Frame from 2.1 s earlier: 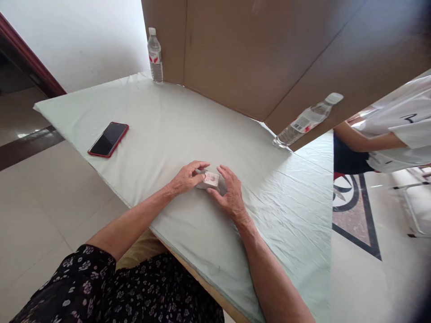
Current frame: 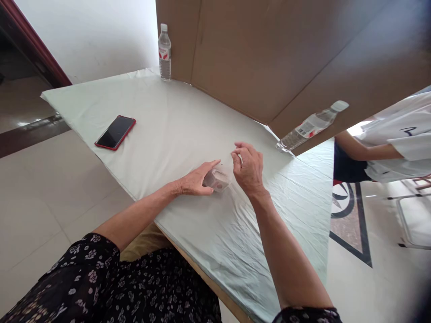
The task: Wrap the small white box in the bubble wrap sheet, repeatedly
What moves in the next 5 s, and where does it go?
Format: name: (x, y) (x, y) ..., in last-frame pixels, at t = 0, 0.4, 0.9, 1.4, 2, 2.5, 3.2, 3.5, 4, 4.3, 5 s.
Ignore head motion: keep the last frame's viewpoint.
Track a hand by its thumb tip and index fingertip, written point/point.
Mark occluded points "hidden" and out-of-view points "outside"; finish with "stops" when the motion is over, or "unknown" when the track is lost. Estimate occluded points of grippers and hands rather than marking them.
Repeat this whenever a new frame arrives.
small white box with red logo: (217, 183) (209, 190) (211, 188) (213, 186) (222, 183) (221, 181) (220, 183) (220, 183) (269, 186) (270, 194) (269, 193)
translucent bubble wrap sheet: (220, 177) (219, 178) (219, 176) (224, 174) (228, 174) (229, 171) (220, 178) (223, 181) (220, 184) stops
left hand: (211, 190)/(222, 160) (216, 177)/(221, 169) (214, 172)/(220, 167) (210, 175)/(206, 173) (203, 164)/(206, 161) (206, 175)/(207, 170) (210, 182)/(209, 184) (209, 195)/(217, 175) (209, 201)/(217, 171) (209, 201)/(217, 172) (209, 195)/(211, 167)
right hand: (234, 153)/(230, 156) (239, 140)/(235, 142) (221, 172)/(226, 176) (234, 171)/(232, 173) (244, 172)/(243, 174) (249, 173)/(250, 172) (228, 193)/(226, 201) (225, 198)/(224, 197) (260, 187)/(268, 177) (264, 192)/(274, 182) (230, 190)/(235, 180)

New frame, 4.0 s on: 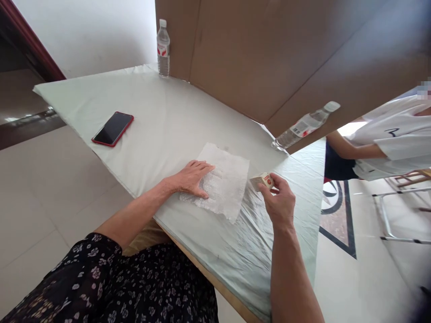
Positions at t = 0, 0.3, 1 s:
right hand: (255, 183)/(263, 174) (259, 188)/(269, 179) (227, 186)/(231, 177)

